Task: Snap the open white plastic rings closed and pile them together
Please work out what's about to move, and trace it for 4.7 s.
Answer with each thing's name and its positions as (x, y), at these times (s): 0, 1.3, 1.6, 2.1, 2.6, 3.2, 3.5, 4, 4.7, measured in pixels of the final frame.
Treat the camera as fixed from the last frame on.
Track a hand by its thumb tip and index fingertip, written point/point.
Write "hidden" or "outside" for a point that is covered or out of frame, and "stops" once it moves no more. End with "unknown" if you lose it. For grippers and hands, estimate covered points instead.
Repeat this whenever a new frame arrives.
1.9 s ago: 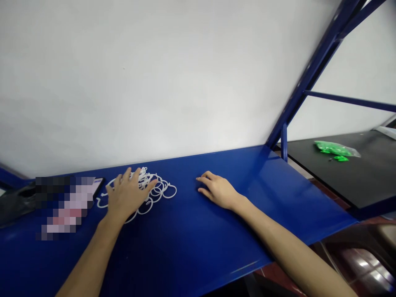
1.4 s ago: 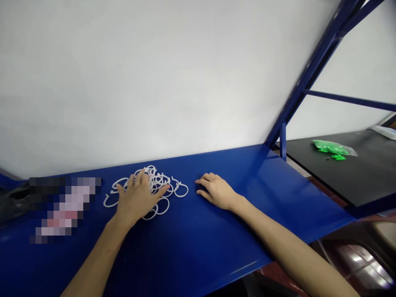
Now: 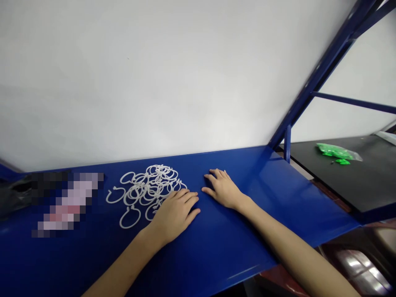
white plastic ring: hidden (189, 185) (193, 184) (191, 195) (197, 192) (226, 175) stops
white plastic ring: hidden hidden hidden hidden hidden (191, 186) (193, 189) (194, 195) (217, 177)
left hand: (198, 208)/(201, 200) (187, 192)/(189, 192) (188, 190)/(187, 185) (188, 190)/(189, 192) (186, 190)/(189, 186) (188, 192)/(189, 194) (186, 189)/(185, 185) (190, 191)/(192, 192) (168, 183)/(173, 178)
right hand: (203, 189)/(205, 176) (197, 186)/(194, 184) (199, 185)/(198, 179) (197, 193)/(195, 196) (200, 189)/(196, 188) (197, 190)/(195, 187) (197, 188)/(194, 187) (197, 193)/(194, 196) (218, 174)/(212, 172)

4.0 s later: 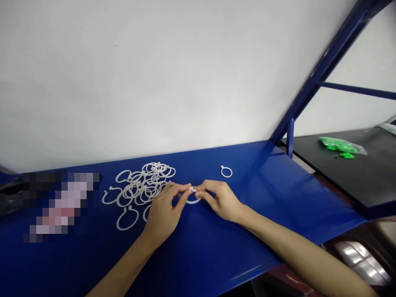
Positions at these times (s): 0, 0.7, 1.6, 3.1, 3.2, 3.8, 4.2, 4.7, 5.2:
white plastic ring: (193, 196) (218, 175) stops
white plastic ring: hidden hidden (186, 197) (225, 169) stops
white plastic ring: hidden hidden hidden (169, 187) (171, 188) (191, 194) (192, 192) (189, 189) (192, 197)
left hand: (189, 190)/(191, 191) (166, 182)/(172, 176) (183, 186)/(178, 195) (172, 189)/(174, 186) (173, 189)/(177, 187) (193, 191)/(193, 188) (189, 188)/(190, 186) (186, 184)/(185, 184) (189, 193)/(190, 197)
right hand: (197, 192)/(193, 195) (218, 171)/(212, 169) (195, 200)/(190, 196) (224, 164)/(223, 162) (223, 164)/(222, 161) (193, 194)/(194, 192) (193, 191)/(198, 188) (194, 194)/(194, 183) (197, 197)/(191, 198)

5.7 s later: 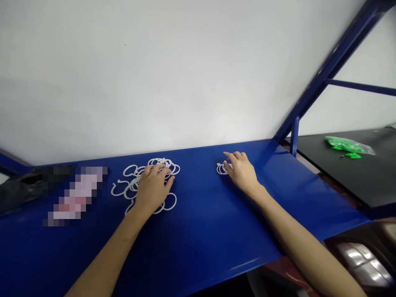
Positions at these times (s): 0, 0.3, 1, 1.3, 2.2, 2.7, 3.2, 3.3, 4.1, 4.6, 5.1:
white plastic ring: (204, 186) (209, 182) (221, 174) (221, 174) (221, 174) (221, 174) (221, 174) (221, 174) (221, 174) hidden hidden
white plastic ring: hidden (178, 173) (194, 181) (193, 180) (191, 184) (193, 186) (193, 187) (194, 188) (226, 168) stops
white plastic ring: hidden hidden (193, 184) (193, 176) (191, 178) (189, 178) (189, 178) (189, 178) (189, 178) (191, 174) (197, 181)
left hand: (172, 175)/(171, 172) (180, 177)/(180, 177) (190, 182)/(195, 180) (185, 177)/(190, 174) (189, 180)/(189, 177) (190, 183)/(189, 178) (192, 183)/(189, 184) (191, 185)/(188, 187) (185, 185)/(186, 182) (187, 185)/(189, 182) (188, 182)/(186, 177)
right hand: (225, 161)/(223, 153) (208, 175)/(203, 164) (200, 183)/(198, 182) (199, 186)/(198, 184) (197, 190)/(196, 186) (199, 185)/(196, 182) (198, 188)/(196, 190) (199, 189)/(197, 192) (225, 161)/(224, 155) (199, 182)/(198, 175) (198, 184)/(198, 180)

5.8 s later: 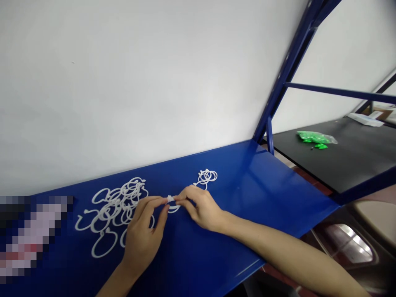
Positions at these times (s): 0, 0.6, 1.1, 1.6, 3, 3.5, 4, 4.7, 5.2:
white plastic ring: (173, 203) (176, 201) (205, 178) (204, 177) hidden hidden hidden hidden hidden
white plastic ring: (172, 206) (172, 206) (174, 201) (177, 198) (175, 203) (176, 204) (201, 181) hidden hidden
left hand: (165, 206)/(167, 202) (170, 210)/(175, 197) (171, 209)/(174, 209) (173, 210)/(178, 206) (167, 204)/(168, 203) (169, 207)/(172, 206) (144, 208)/(151, 204) (149, 211)/(153, 211) (152, 201)/(151, 200)
right hand: (180, 200)/(177, 204) (182, 197)/(177, 201) (202, 170)/(201, 165) (179, 197)/(176, 191) (178, 202)/(176, 205) (179, 202)/(175, 206) (201, 175)/(198, 166) (192, 183)/(188, 174) (186, 191)/(183, 180)

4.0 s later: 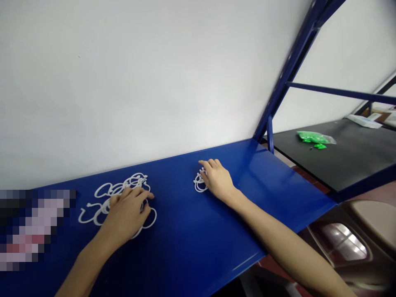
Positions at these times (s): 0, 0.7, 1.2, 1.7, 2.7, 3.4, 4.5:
white plastic ring: hidden hidden (158, 199) (158, 194) (164, 190) (174, 195) (174, 199)
white plastic ring: hidden hidden hidden (154, 203) (165, 200) (167, 200) hidden
left hand: (146, 202)/(153, 199) (152, 205)/(155, 206) (155, 195)/(154, 195) (157, 192)/(154, 190) (159, 194)/(155, 189) (165, 192)/(161, 188) (171, 200)/(171, 194)
right hand: (202, 171)/(199, 163) (194, 179)/(190, 170) (188, 186)/(185, 176) (187, 188)/(185, 178) (182, 194)/(180, 182) (179, 198)/(174, 197) (182, 197)/(175, 197)

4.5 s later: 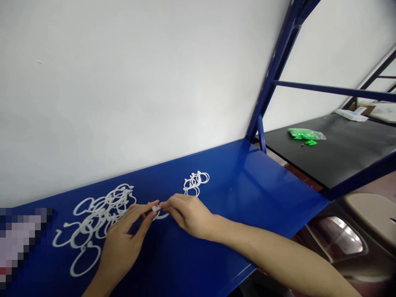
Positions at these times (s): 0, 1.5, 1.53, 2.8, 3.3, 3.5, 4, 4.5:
white plastic ring: (160, 211) (193, 184) (193, 185) hidden hidden hidden hidden hidden
white plastic ring: hidden (152, 212) (153, 211) (159, 211) (159, 216) (165, 207) (190, 184) hidden
left hand: (156, 213)/(158, 205) (156, 215)/(150, 199) (156, 214)/(150, 199) (153, 206)/(155, 204) (155, 213)/(156, 213) (159, 213)/(162, 204) (134, 205)/(134, 206) (160, 218)/(167, 212)
right hand: (168, 208)/(161, 209) (196, 181)/(193, 181) (195, 181)/(193, 181) (167, 211)/(162, 205) (166, 214)/(163, 216) (171, 203)/(167, 203) (187, 178)/(185, 172) (166, 204)/(164, 205)

